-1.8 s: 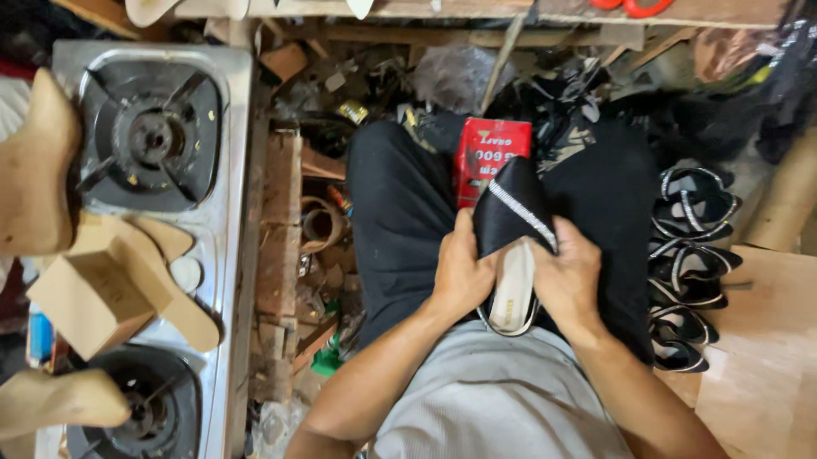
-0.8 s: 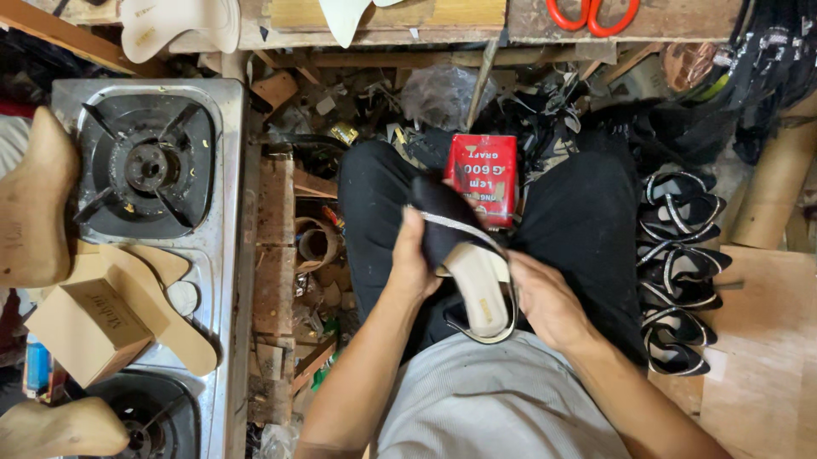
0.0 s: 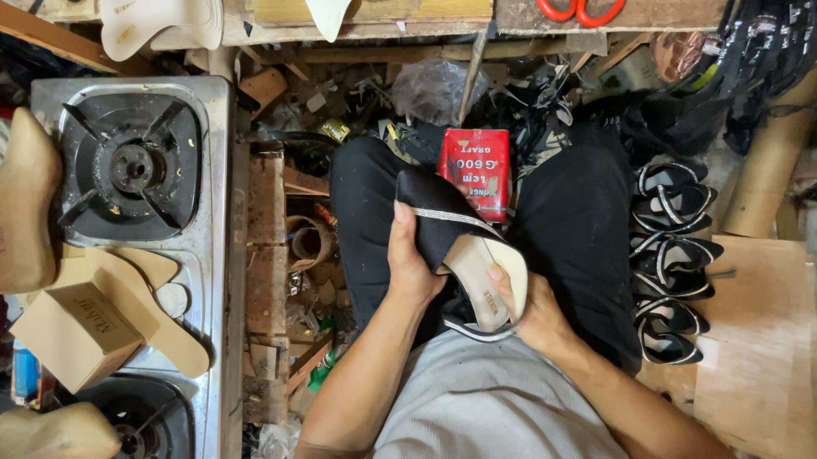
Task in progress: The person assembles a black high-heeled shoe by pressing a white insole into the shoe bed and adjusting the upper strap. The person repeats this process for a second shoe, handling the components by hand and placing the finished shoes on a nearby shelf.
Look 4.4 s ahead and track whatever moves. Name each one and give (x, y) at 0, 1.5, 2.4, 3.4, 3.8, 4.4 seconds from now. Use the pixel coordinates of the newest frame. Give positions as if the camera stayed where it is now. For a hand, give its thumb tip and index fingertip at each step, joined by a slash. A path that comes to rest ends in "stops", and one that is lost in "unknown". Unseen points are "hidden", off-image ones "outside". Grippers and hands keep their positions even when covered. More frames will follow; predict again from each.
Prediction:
black pointed shoe with rhinestone strap: (465, 252) (433, 320) (462, 271) (489, 302) (482, 279) (486, 321)
left hand: (396, 207)/(456, 191) (443, 252)/(479, 230) (434, 199)/(458, 161) (476, 225)/(485, 217) (423, 220)/(433, 204) (443, 315)/(444, 296)
right hand: (493, 271)/(485, 269) (529, 258)/(505, 258) (548, 210)/(529, 187) (505, 232)/(510, 232) (534, 272)/(511, 269) (540, 284)/(536, 281)

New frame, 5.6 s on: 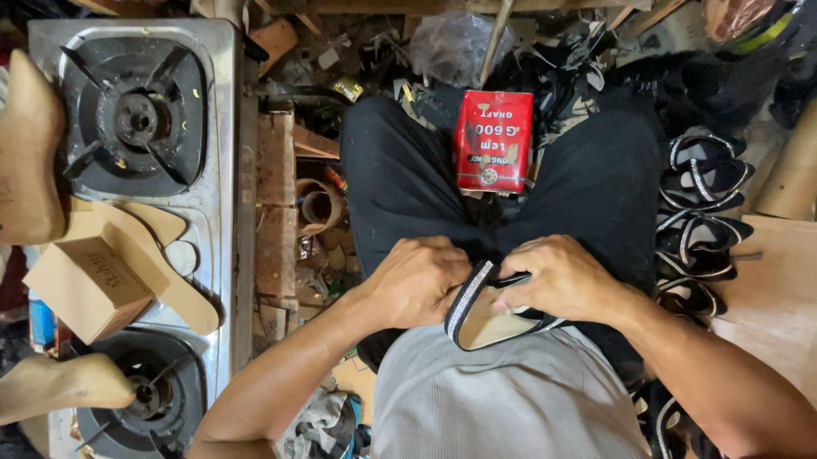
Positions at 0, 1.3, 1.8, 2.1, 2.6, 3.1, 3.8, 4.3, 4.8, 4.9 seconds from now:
black pointed shoe with rhinestone strap: (499, 306) (499, 294) (503, 284) (507, 179) (503, 197) (473, 245) (485, 247) (490, 257) (472, 243) (458, 237)
left hand: (473, 295)/(460, 284) (470, 290)/(457, 281) (473, 278)/(466, 270) (473, 225)/(469, 229) (506, 305)/(504, 249) (412, 194)/(436, 161) (455, 202)/(466, 172) (470, 228)/(479, 197) (419, 189)/(442, 169) (394, 182)/(423, 164)
right hand: (502, 306)/(502, 283) (520, 284)/(518, 259) (533, 274)/(522, 240) (559, 229)/(561, 188) (529, 258)/(526, 225) (504, 258)/(500, 260) (521, 262)/(518, 224) (512, 250)/(501, 235) (526, 251)/(510, 242) (540, 259)/(517, 246)

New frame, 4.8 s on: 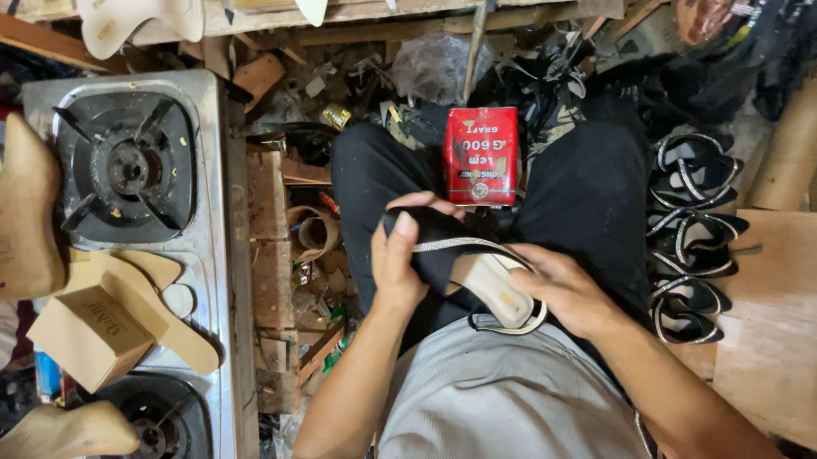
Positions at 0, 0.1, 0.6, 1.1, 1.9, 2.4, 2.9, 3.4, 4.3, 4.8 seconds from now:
black pointed shoe with rhinestone strap: (462, 265) (446, 262) (455, 271) (443, 272) (450, 353) (486, 262) (475, 269) (491, 283) (491, 294) (495, 312)
left hand: (404, 220)/(426, 197) (379, 215)/(407, 193) (396, 217)/(424, 198) (365, 226)/(395, 209) (463, 280)/(494, 235) (449, 215)/(455, 158) (408, 217)/(419, 193) (426, 215)/(454, 215) (432, 254)/(439, 249) (440, 317)/(441, 305)
right hand: (518, 269)/(502, 259) (532, 275)/(509, 263) (504, 284)/(492, 281) (513, 292)/(495, 284) (511, 274)/(490, 269) (504, 240)/(501, 195) (528, 270)/(509, 251) (544, 265)/(518, 265) (549, 269)/(531, 266) (538, 265)/(535, 249)

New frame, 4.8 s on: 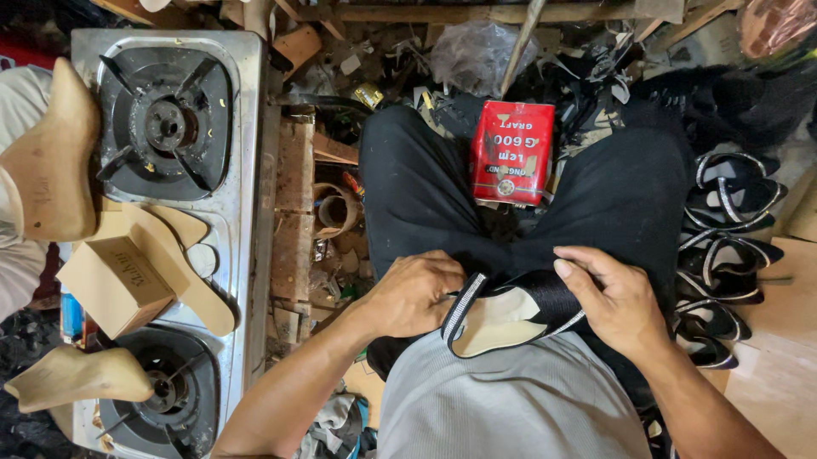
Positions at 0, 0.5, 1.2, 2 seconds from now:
black pointed shoe with rhinestone strap: (513, 310) (515, 309) (511, 303) (491, 215)
left hand: (457, 308)/(459, 296) (491, 306)/(459, 300) (499, 302)/(497, 278) (492, 219)/(490, 196)
right hand: (563, 269)/(561, 251) (553, 275)/(555, 255) (579, 236)/(567, 239) (546, 268)/(520, 239)

